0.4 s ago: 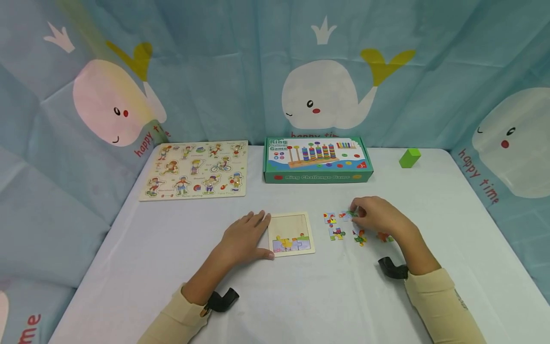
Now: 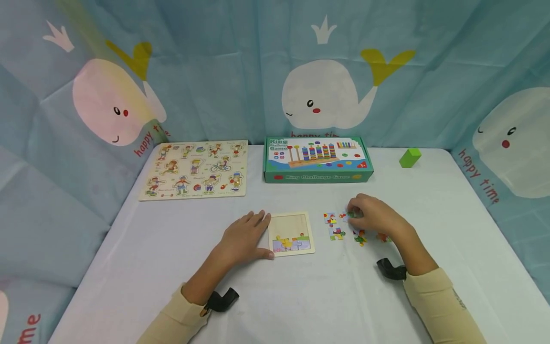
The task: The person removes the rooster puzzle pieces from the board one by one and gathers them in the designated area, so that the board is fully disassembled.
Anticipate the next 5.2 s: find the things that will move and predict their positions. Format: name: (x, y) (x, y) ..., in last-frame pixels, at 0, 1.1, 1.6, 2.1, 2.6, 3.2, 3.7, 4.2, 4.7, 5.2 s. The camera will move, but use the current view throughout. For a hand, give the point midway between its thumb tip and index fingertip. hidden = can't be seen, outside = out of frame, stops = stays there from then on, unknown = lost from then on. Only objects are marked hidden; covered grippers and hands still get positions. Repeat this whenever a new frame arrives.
lavender corner puzzle piece: (278, 246) (278, 246) (277, 244) (278, 244) (278, 246) (301, 250) (336, 264) stops
right hand: (346, 220) (330, 220) (277, 248) (277, 246) (277, 243) (301, 245) (337, 257) (338, 258) (303, 244) (290, 242)

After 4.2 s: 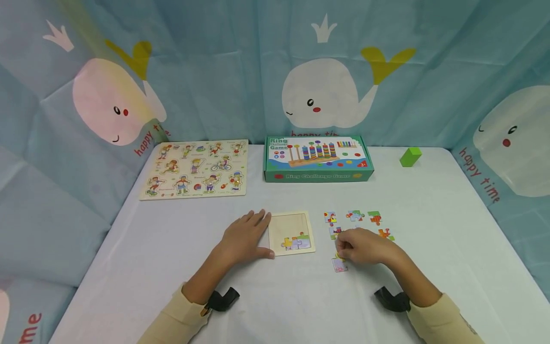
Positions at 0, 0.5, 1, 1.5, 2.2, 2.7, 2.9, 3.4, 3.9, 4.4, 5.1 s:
yellow and lavender puzzle piece: (290, 244) (290, 244) (289, 244) (289, 244) (297, 244) (336, 255) (350, 258) (367, 259) stops
right hand: (338, 257) (303, 243) (290, 241) (290, 241) (298, 240) (338, 250) (352, 253) (366, 257) (357, 244) (309, 241) (302, 238)

